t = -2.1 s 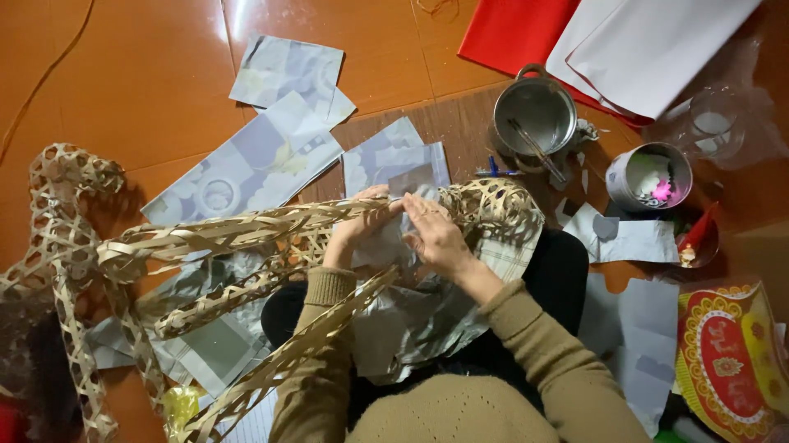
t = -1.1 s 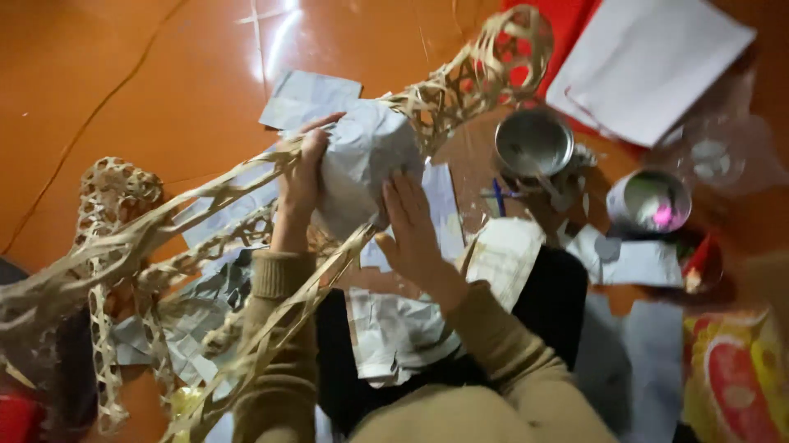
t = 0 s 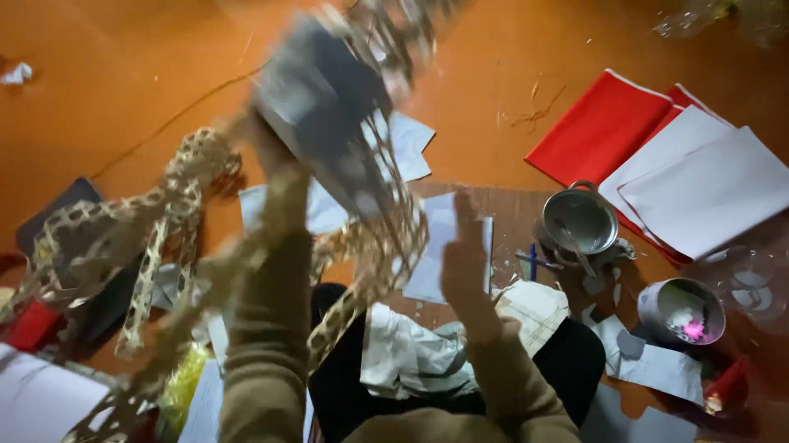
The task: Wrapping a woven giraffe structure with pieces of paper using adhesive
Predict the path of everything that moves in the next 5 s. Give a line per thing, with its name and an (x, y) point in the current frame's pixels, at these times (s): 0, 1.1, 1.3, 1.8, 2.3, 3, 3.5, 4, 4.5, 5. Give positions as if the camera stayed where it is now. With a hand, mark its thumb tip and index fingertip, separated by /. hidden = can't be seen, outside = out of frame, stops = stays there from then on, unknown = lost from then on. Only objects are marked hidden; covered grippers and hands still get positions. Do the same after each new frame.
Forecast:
wooden glue applicator stick: (577, 250) (577, 250) (577, 250) (584, 253) (555, 238) (472, 254) (418, 284) (443, 293) (423, 236) (443, 238)
left hand: (314, 161)/(333, 150) (353, 231)/(357, 228) (369, 249)/(372, 249) (404, 281)/(390, 260) (400, 274)/(395, 270) (407, 267)/(406, 268) (412, 266)/(419, 267) (411, 280)/(416, 272) stops
right hand: (450, 250)/(459, 192) (367, 206)/(368, 205) (409, 230)/(409, 228) (574, 262)/(582, 247) (557, 257)/(546, 254) (488, 285)/(485, 261) (430, 330)/(429, 301) (459, 321)/(461, 313) (441, 253)/(439, 249) (510, 288)/(506, 288)

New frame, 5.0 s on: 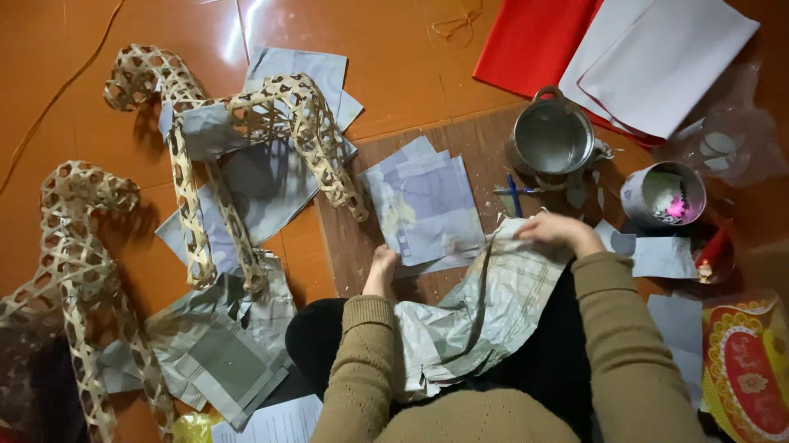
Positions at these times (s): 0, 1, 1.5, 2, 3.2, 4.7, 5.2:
woven bamboo giraffe frame: (234, 121) (234, 121) (234, 121) (234, 121) (249, 124) (333, 183) (331, 184)
wooden glue applicator stick: (425, 202) (472, 191) (458, 198) (497, 155) (556, 169) stops
blue-grey patterned paper sheet: (432, 209) (431, 213) (434, 212) (429, 210) (450, 243) (422, 252) (408, 235)
left hand: (405, 258)/(405, 248) (402, 262)/(403, 252) (406, 260)/(409, 250) (407, 255)/(403, 248) (322, 180)/(342, 178) (379, 227)/(380, 227) (379, 218)/(380, 220)
right hand: (515, 237)/(508, 236) (499, 208)/(495, 205) (500, 210)/(491, 198) (521, 197)/(517, 184) (487, 264)/(477, 263) (392, 174)/(404, 173) (381, 225)/(405, 191)

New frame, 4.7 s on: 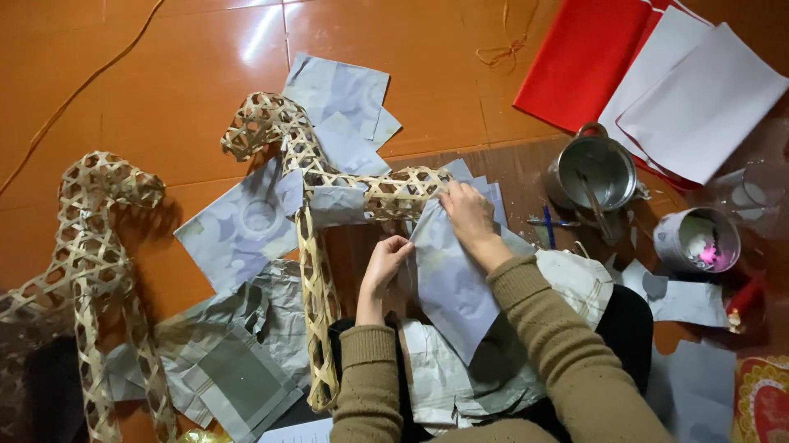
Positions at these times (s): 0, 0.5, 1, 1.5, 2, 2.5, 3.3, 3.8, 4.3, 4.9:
woven bamboo giraffe frame: (360, 197) (364, 197) (364, 197) (365, 197) (364, 198) (361, 198) (360, 196) (361, 196) (290, 171) (284, 171)
blue-grey patterned paper sheet: (454, 277) (442, 258) (441, 261) (452, 251) (448, 242) (448, 258) (451, 254) (449, 254) (368, 220) (358, 222)
left hand: (414, 248)/(414, 248) (417, 239)/(417, 241) (417, 233)/(407, 220) (448, 244)/(426, 224) (460, 237)/(438, 224) (462, 237)/(450, 232) (443, 236)/(442, 233) (460, 245)/(432, 224) (377, 217)/(354, 195) (424, 278)/(423, 283)
right hand: (437, 195)/(450, 195) (422, 247)/(450, 214) (425, 240)/(470, 205) (440, 228)/(470, 218) (446, 282)/(462, 253) (472, 263)/(479, 251) (458, 244)/(456, 241) (486, 248)/(490, 229) (452, 272)/(456, 232) (454, 267)/(459, 222)

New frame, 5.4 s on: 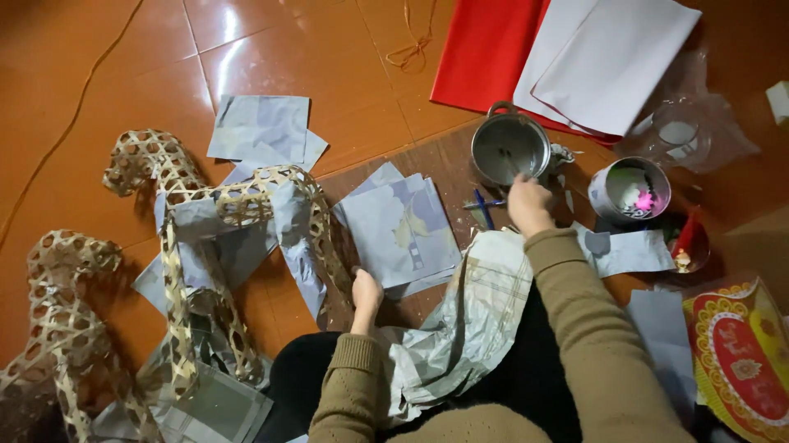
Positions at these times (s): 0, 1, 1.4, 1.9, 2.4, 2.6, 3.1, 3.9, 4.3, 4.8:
wooden glue applicator stick: (513, 172) (433, 223) (394, 220) (387, 306) (421, 301) (411, 237) (416, 216) (434, 186) (459, 159) (512, 176)
blue-grey patterned paper sheet: (397, 230) (318, 293) (295, 297) (339, 260) (365, 258) (354, 263) (384, 253) (379, 244) (364, 241) (350, 230)
left hand: (370, 281)/(353, 270) (378, 286)/(371, 278) (377, 295)/(377, 284) (376, 269)/(383, 272) (386, 285)/(383, 282) (395, 298)/(394, 289) (389, 281)/(387, 279) (387, 287)/(386, 285) (386, 276)/(387, 275) (385, 286)/(385, 282)
right hand: (518, 187)/(520, 173) (469, 259)/(466, 249) (421, 256)/(412, 233) (431, 352)/(410, 322) (452, 330)/(450, 310) (436, 274)/(433, 256) (438, 242)/(436, 236) (449, 221)/(448, 215) (479, 201)/(484, 202) (433, 208)/(429, 198)

